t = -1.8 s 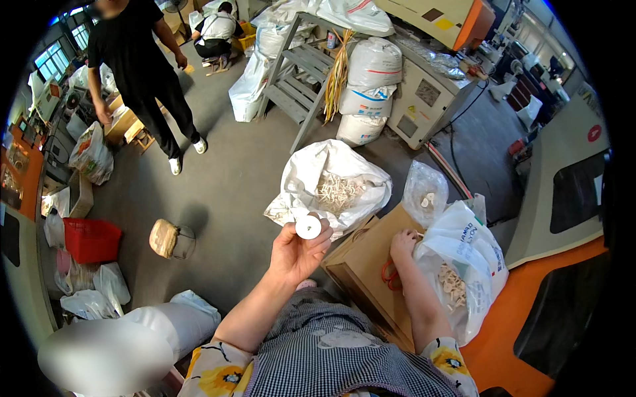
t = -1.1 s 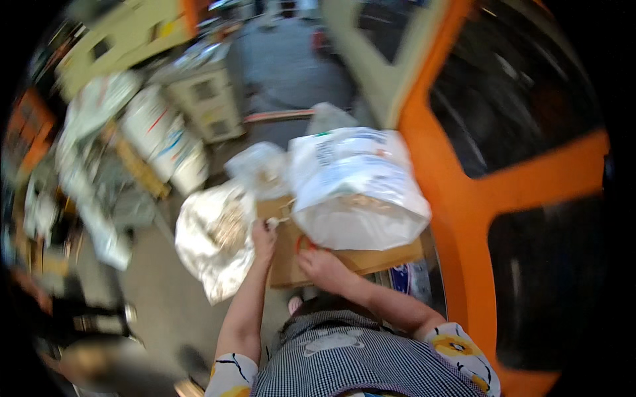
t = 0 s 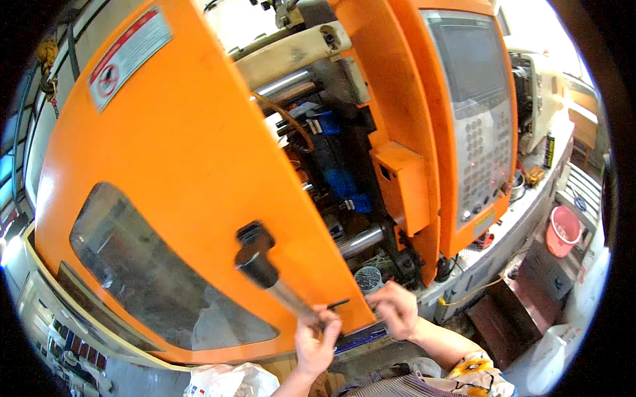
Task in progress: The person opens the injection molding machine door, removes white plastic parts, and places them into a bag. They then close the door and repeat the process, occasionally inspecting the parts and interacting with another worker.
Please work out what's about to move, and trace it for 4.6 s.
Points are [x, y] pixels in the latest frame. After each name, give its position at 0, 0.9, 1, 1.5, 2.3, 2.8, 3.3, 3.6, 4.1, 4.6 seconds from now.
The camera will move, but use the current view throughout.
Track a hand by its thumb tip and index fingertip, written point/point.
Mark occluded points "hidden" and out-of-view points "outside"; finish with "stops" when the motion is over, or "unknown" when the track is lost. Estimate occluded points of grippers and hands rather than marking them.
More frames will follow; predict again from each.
orange sliding machine door: [174, 213] [121, 285] [125, 284] [134, 286] [140, 267] stops
white plastic runner with four discs: hidden [265, 201] [258, 222] [295, 302] outside [267, 393] [267, 393] [267, 393] [267, 393] hidden
handful of small metal inserts: hidden hidden hidden hidden hidden hidden hidden [353, 298] [320, 290] [307, 303]
left hand: [334, 321]/[323, 311] [210, 344]/[215, 354] [207, 343]/[212, 352] [219, 340]/[209, 340] outside [317, 386]/[313, 388] [339, 314]/[337, 315] [339, 286]/[354, 286] [314, 290]/[320, 285] [299, 293]/[309, 292]
right hand: [369, 309]/[362, 295] [274, 182]/[270, 185] [273, 207]/[268, 210] [303, 291]/[292, 292] [328, 391]/[330, 393] [379, 276]/[370, 272] [372, 281]/[371, 279] [354, 292]/[351, 289] [314, 270]/[311, 267] [269, 203]/[270, 197]

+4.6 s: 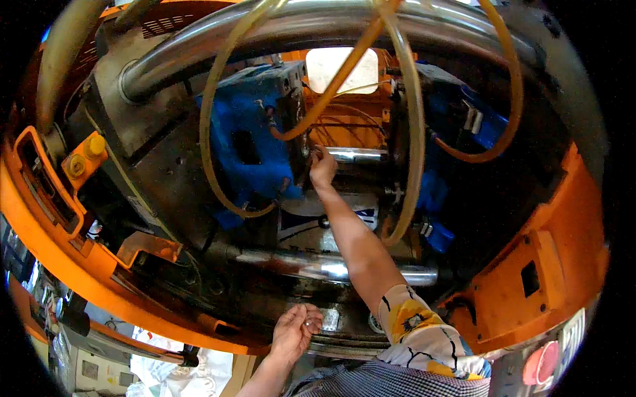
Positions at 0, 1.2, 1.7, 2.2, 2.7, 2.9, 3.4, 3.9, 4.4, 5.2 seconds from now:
handful of small metal inserts: [305, 323] [290, 315] [299, 294] [293, 325] hidden hidden hidden hidden hidden [295, 333]
left hand: [301, 306]/[313, 309] [286, 300]/[293, 302] [294, 282]/[305, 287] [288, 304]/[299, 313] [277, 310]/[290, 318] [278, 310]/[290, 319] [275, 313]/[289, 321] [273, 316]/[284, 317] [264, 293]/[274, 299] [293, 318]/[299, 318]
right hand: [315, 153]/[319, 147] [318, 168]/[323, 149] [308, 290]/[302, 282] [314, 143]/[316, 142] [305, 136]/[306, 136] [307, 133]/[308, 134] [305, 134]/[307, 135] [306, 147]/[305, 140] [271, 291]/[270, 282] [313, 129]/[314, 126]

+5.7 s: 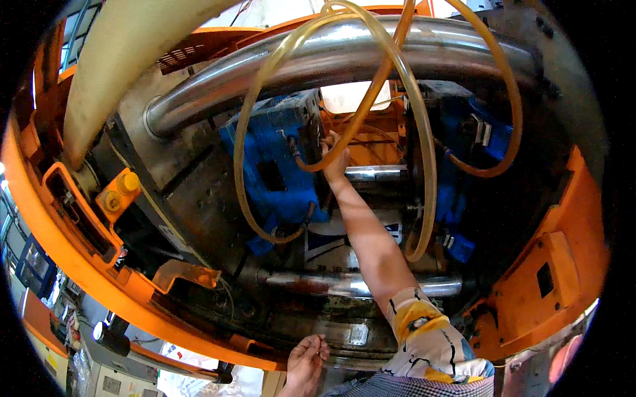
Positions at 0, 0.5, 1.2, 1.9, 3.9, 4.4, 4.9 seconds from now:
handful of small metal inserts: [318, 351] [313, 344] [326, 330] hidden hidden hidden hidden
left hand: [315, 340]/[321, 337] [308, 332]/[320, 329] [313, 313]/[337, 321] [295, 345]/[324, 345] outside outside outside
right hand: [326, 145]/[332, 132] [328, 152]/[329, 143] [339, 326]/[330, 317] [323, 126]/[328, 121] unknown

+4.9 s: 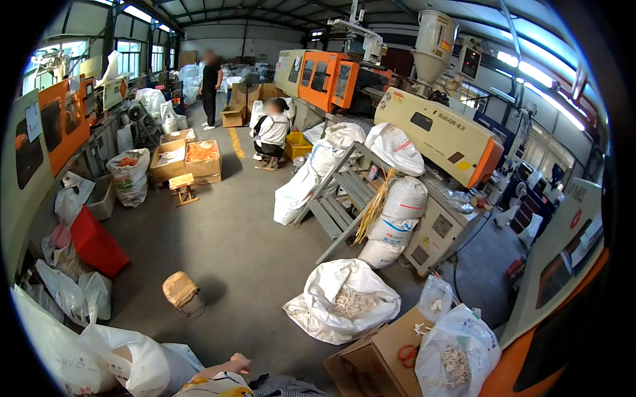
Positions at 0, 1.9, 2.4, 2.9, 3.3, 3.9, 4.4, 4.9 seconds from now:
left hand: [250, 364]/[250, 368] [272, 357]/[270, 361] [278, 360]/[276, 363] [286, 365]/[284, 367] [305, 375]/[300, 375] outside outside outside

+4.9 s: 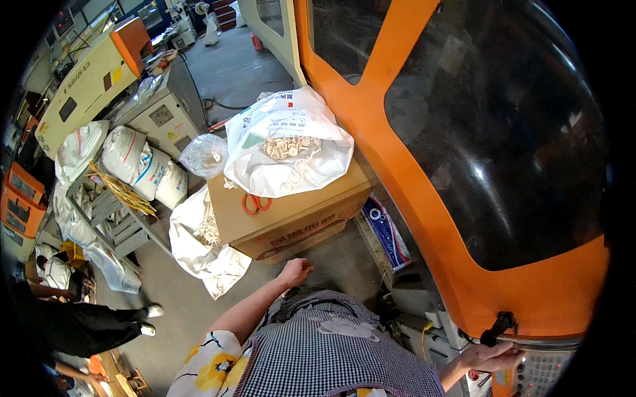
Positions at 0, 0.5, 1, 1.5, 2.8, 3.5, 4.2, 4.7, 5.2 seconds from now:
white plastic runner with four discs: [298, 175] [298, 175] [272, 201] [223, 190] [201, 188] [228, 170] [267, 255] [283, 261] [293, 271]
left hand: [312, 268]/[308, 266] [247, 269]/[247, 270] [226, 227]/[237, 231] [209, 200]/[217, 201] [194, 208]/[198, 204] [215, 174]/[224, 175] [249, 231]/[272, 231] [264, 244]/[280, 251] [279, 250]/[283, 259]
right hand: [511, 347]/[526, 345] [305, 178]/[315, 169] [286, 186]/[285, 185] [244, 170]/[242, 157] [199, 157]/[189, 146] [294, 104]/[282, 112] [310, 214]/[320, 210] [321, 228]/[351, 230] [340, 239]/[379, 246]

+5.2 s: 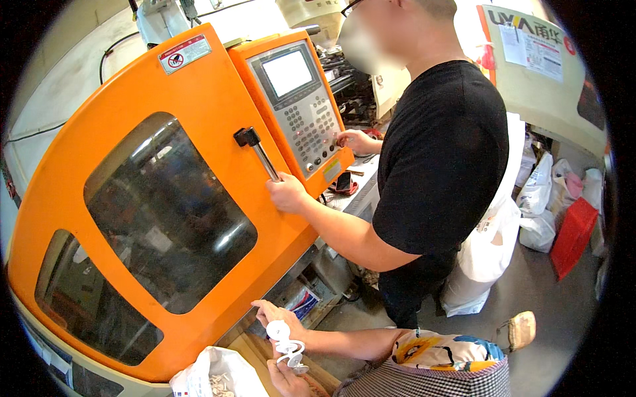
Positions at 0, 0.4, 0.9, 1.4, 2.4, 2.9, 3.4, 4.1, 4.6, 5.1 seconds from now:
white plastic runner with four discs: [287, 348] [280, 339] [275, 340] [263, 313] [259, 309] [263, 313] [266, 313] [248, 293] [249, 293] [240, 295]
left hand: [276, 361]/[285, 359] [269, 357]/[273, 351] [271, 354]/[279, 348] [255, 334]/[264, 329] [248, 327]/[259, 323] [252, 330]/[263, 331] [254, 327]/[264, 329] [247, 312]/[254, 308] [251, 311]/[258, 309] [242, 315]/[249, 308]
right hand: [260, 328]/[257, 302] [266, 327]/[262, 302] [270, 315]/[266, 301] [271, 280]/[260, 276] [268, 288]/[259, 278] [262, 294]/[256, 289] [260, 288]/[255, 292] [274, 300]/[274, 304] [274, 303]/[274, 307] [285, 302]/[277, 306]

